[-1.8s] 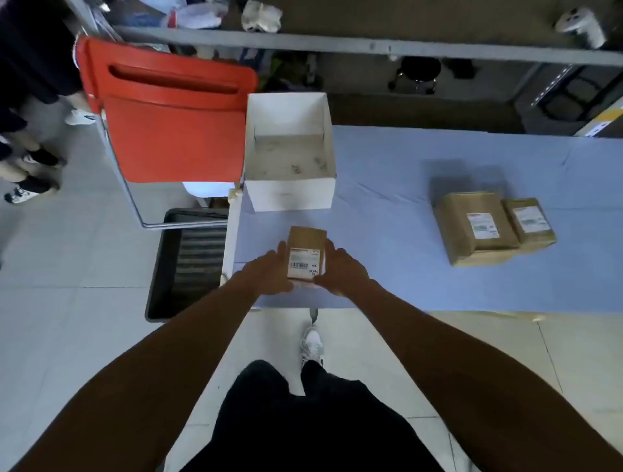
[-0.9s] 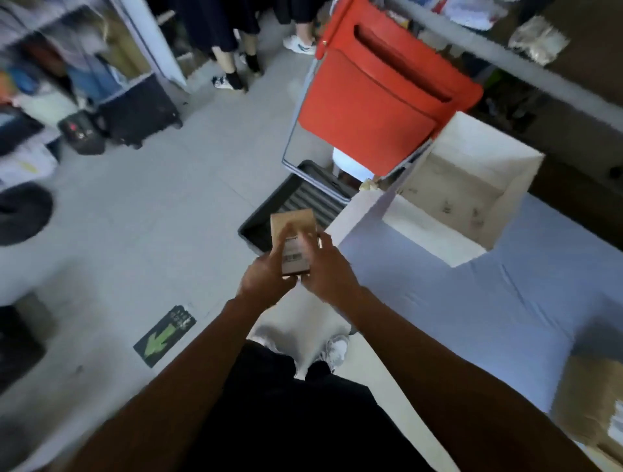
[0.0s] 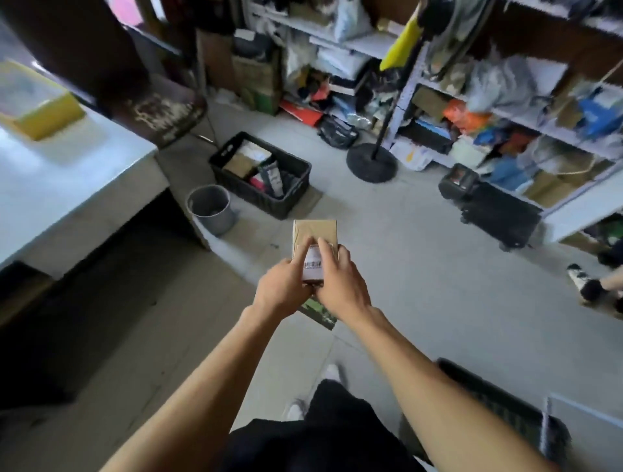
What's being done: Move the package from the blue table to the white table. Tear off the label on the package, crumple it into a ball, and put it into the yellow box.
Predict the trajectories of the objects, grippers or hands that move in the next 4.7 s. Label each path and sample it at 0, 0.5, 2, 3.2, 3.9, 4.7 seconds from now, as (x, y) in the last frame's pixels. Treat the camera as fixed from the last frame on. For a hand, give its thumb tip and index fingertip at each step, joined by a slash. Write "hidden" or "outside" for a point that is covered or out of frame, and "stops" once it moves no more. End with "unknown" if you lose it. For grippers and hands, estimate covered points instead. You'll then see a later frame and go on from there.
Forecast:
small brown cardboard package: (314, 249) (136, 208) outside outside stops
left hand: (314, 282)/(311, 234) (158, 234)/(117, 200) outside outside outside outside
right hand: (318, 285)/(323, 238) (162, 231)/(136, 194) outside outside outside outside

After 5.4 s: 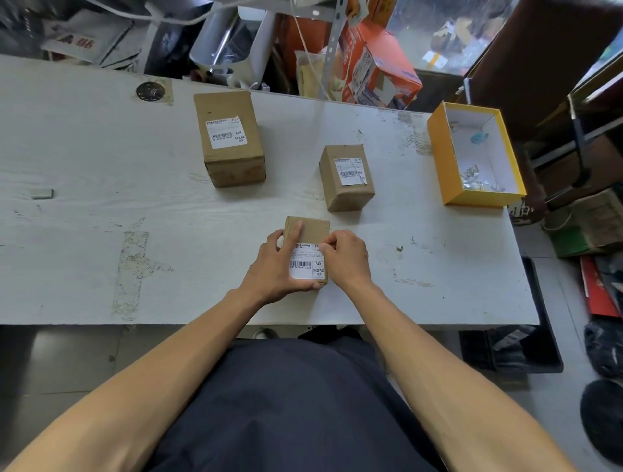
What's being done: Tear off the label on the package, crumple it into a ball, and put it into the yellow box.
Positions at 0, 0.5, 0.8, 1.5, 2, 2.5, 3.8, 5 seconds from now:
small brown cardboard package: (307, 250) (307, 250) (307, 250) (306, 250) (307, 251) (324, 257) (335, 256) (337, 255)
small white label scrap: hidden hidden hidden (316, 247) (322, 230) (340, 218) (354, 229) (357, 230)
left hand: (320, 285)/(299, 222) (320, 285)/(299, 221) (320, 285)/(299, 221) (319, 285)/(299, 221) (319, 287)/(298, 222) (315, 284)/(317, 245) (323, 247)/(327, 236) (322, 247)/(324, 239)
right hand: (326, 244)/(325, 247) (325, 244)/(324, 247) (325, 245)/(324, 247) (324, 246)/(322, 247) (327, 228)/(326, 230) (337, 251)/(344, 221) (340, 260)/(354, 227) (341, 264)/(359, 225)

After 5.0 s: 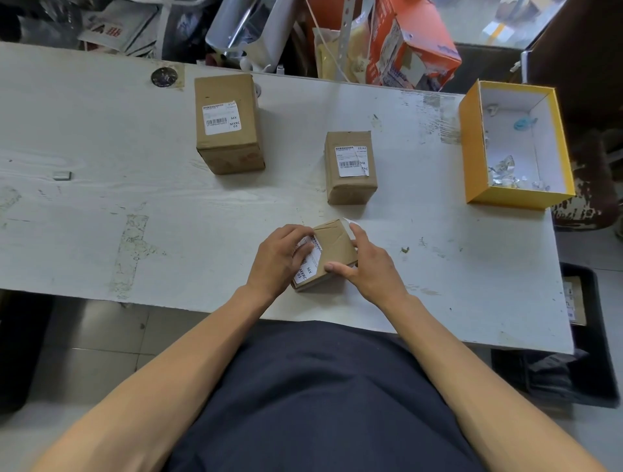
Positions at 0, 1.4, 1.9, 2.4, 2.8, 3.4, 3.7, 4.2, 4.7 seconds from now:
small white label scrap: (348, 227) (344, 222) (344, 222) (345, 220) (333, 212) stops
right hand: (325, 263)/(352, 221) (326, 262)/(348, 221) (326, 262)/(348, 222) (318, 273)/(345, 218) (318, 276)/(336, 213) stops

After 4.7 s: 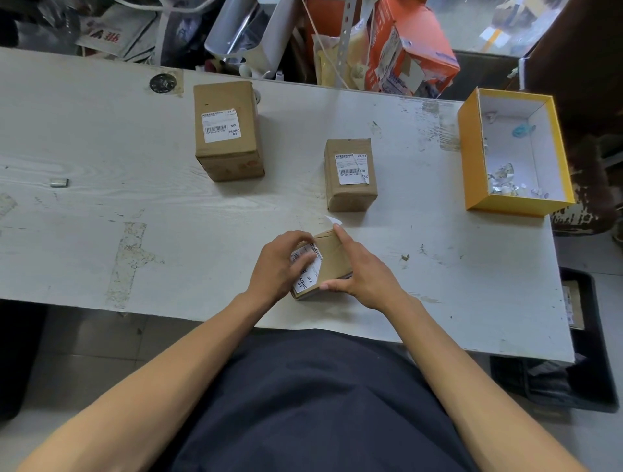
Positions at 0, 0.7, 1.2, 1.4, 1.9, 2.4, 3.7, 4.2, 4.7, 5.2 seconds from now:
small brown cardboard package: (321, 262) (323, 262) (323, 262) (322, 262) (322, 262) (324, 262) (334, 255) stops
small white label scrap: (334, 221) (334, 221) (334, 221) (334, 221) (334, 221) (333, 219) (355, 216) stops
left hand: (311, 252)/(312, 241) (309, 249)/(314, 242) (310, 248)/(312, 242) (309, 244)/(312, 242) (312, 239)/(309, 239) (308, 247)/(313, 243) (318, 245)/(319, 244) (317, 244)/(319, 245) (316, 246)/(319, 245) (319, 244)/(327, 230)
right hand: (319, 284)/(336, 222) (319, 284)/(337, 222) (320, 284)/(337, 221) (319, 285)/(336, 223) (319, 284)/(336, 222) (324, 284)/(337, 221) (334, 282)/(359, 219) stops

